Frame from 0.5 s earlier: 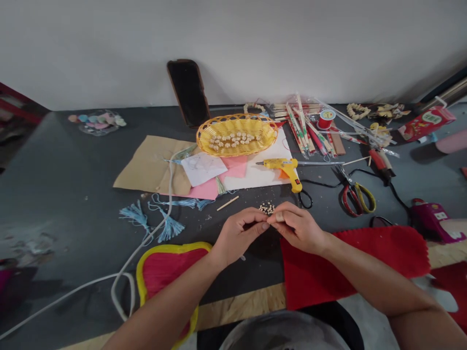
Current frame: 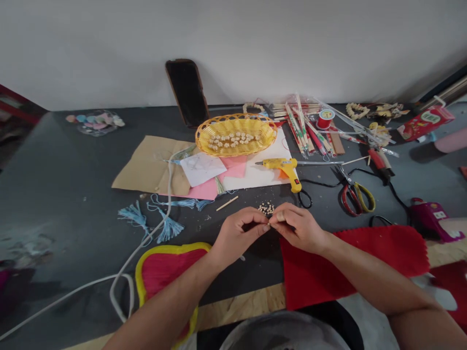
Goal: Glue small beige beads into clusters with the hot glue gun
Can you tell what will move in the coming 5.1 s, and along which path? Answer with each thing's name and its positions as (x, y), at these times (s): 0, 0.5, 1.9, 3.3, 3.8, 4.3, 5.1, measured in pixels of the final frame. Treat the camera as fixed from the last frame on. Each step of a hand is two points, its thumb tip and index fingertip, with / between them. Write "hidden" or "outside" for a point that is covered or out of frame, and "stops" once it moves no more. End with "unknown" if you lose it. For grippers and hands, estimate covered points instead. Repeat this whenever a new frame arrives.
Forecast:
yellow hot glue gun: (285, 168) (284, 168) (292, 198) stops
small beige bead cluster: (269, 224) (265, 219) (244, 199) stops
left hand: (268, 226)/(269, 227) (265, 220)/(266, 220) (244, 201)/(245, 199) stops
right hand: (274, 225)/(270, 226) (289, 187)/(296, 173) (298, 211)/(285, 217) (293, 211)/(286, 218) (294, 211)/(288, 219) (294, 211)/(287, 218) (297, 206)/(287, 212)

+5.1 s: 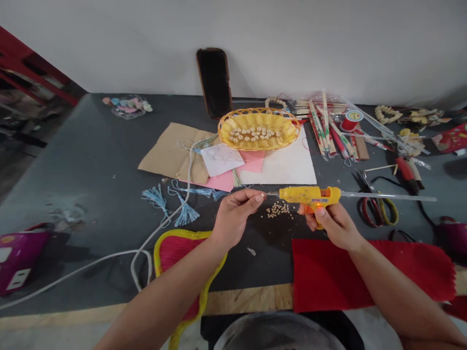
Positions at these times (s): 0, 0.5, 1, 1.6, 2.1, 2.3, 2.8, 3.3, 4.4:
yellow hot glue gun: (312, 197) (321, 175) (319, 175) stops
small beige bead cluster: (263, 194) (265, 196) (264, 195) (265, 197) (269, 200) (272, 203) (271, 201) (280, 212) (280, 215)
left hand: (264, 197)/(263, 196) (266, 198)/(265, 199) (265, 196)/(263, 196) (266, 198)/(265, 198) (271, 202)/(271, 202) (273, 205)/(274, 206) (271, 203)/(272, 204) (277, 211)/(279, 212) (279, 217)/(283, 218)
right hand: (318, 208)/(305, 213) (322, 183)/(323, 187) unknown

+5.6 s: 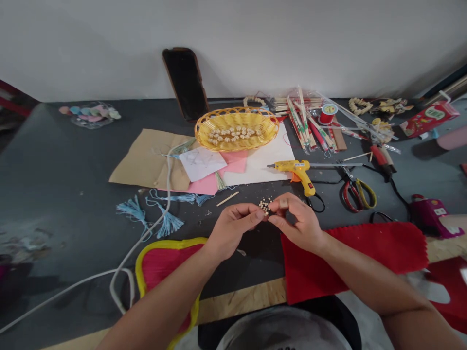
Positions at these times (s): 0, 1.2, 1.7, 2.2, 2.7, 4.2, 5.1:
small beige bead cluster: (266, 215) (267, 213) (267, 214) (267, 215) (267, 213) (268, 216) (261, 207)
right hand: (271, 217)/(270, 212) (273, 214)/(268, 216) (273, 213)/(269, 215) (272, 214)/(268, 216) (275, 213)/(269, 213) (272, 214)/(269, 218) (293, 197)/(287, 196)

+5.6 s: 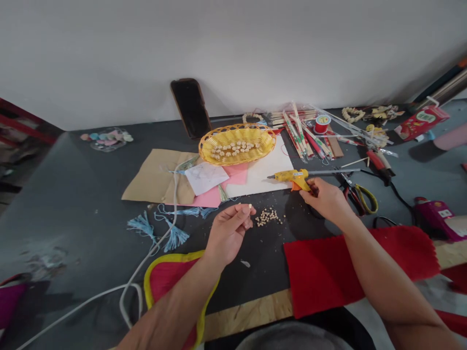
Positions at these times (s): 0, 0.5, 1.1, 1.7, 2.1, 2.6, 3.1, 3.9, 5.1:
yellow hot glue gun: (296, 178) (300, 180) (286, 202) (286, 202) (285, 202) (285, 203) (286, 200) (285, 199) (289, 172)
small beige bead cluster: (250, 206) (246, 205) (241, 202) (243, 202) stops
right hand: (302, 192)/(306, 186) (302, 199)/(298, 191) (292, 215)/(284, 214) (290, 214)/(283, 217) (290, 214)/(284, 220) (290, 215)/(282, 220) (292, 213)/(284, 214) (295, 208)/(287, 207) (300, 187)/(297, 182)

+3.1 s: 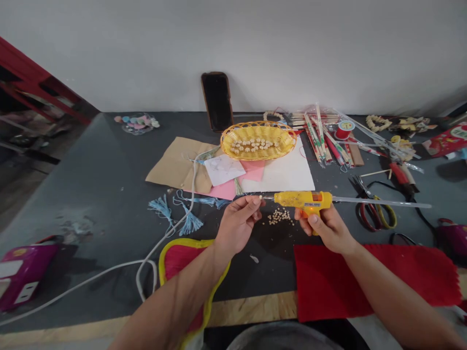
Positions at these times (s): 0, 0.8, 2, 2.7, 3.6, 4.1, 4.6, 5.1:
yellow hot glue gun: (307, 201) (307, 200) (310, 174) stops
left hand: (261, 200)/(261, 202) (264, 202)/(262, 205) (263, 202)/(263, 203) (263, 201)/(262, 203) (266, 203)/(265, 206) (267, 205)/(266, 207) stops
right hand: (311, 215)/(301, 215) (314, 210)/(304, 209) (318, 191)/(315, 185) (293, 217)/(284, 221) (282, 219)/(281, 219) (281, 218)/(280, 219) (285, 213)/(280, 215) (281, 210)/(279, 213)

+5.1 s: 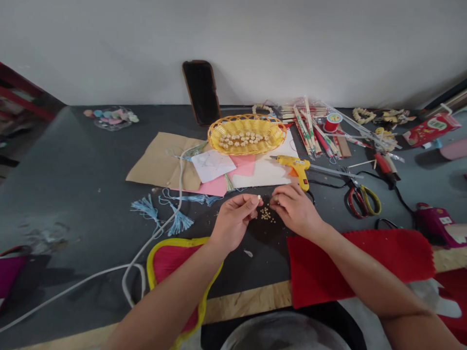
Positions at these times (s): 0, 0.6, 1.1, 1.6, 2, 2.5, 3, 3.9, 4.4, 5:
small beige bead cluster: (259, 197) (269, 206) (270, 208) (273, 213) stops
left hand: (260, 200)/(259, 203) (271, 208)/(269, 212) (271, 210)/(270, 211) (273, 213)/(271, 217) (274, 216)/(272, 221) stops
right hand: (273, 204)/(272, 207) (276, 207)/(274, 208) (275, 208)/(275, 210) (278, 214)/(273, 208) (276, 218)/(273, 213) (276, 217)/(273, 214) (277, 218)/(273, 210) (278, 216)/(274, 215) (278, 216)/(275, 217) (275, 221)/(275, 212)

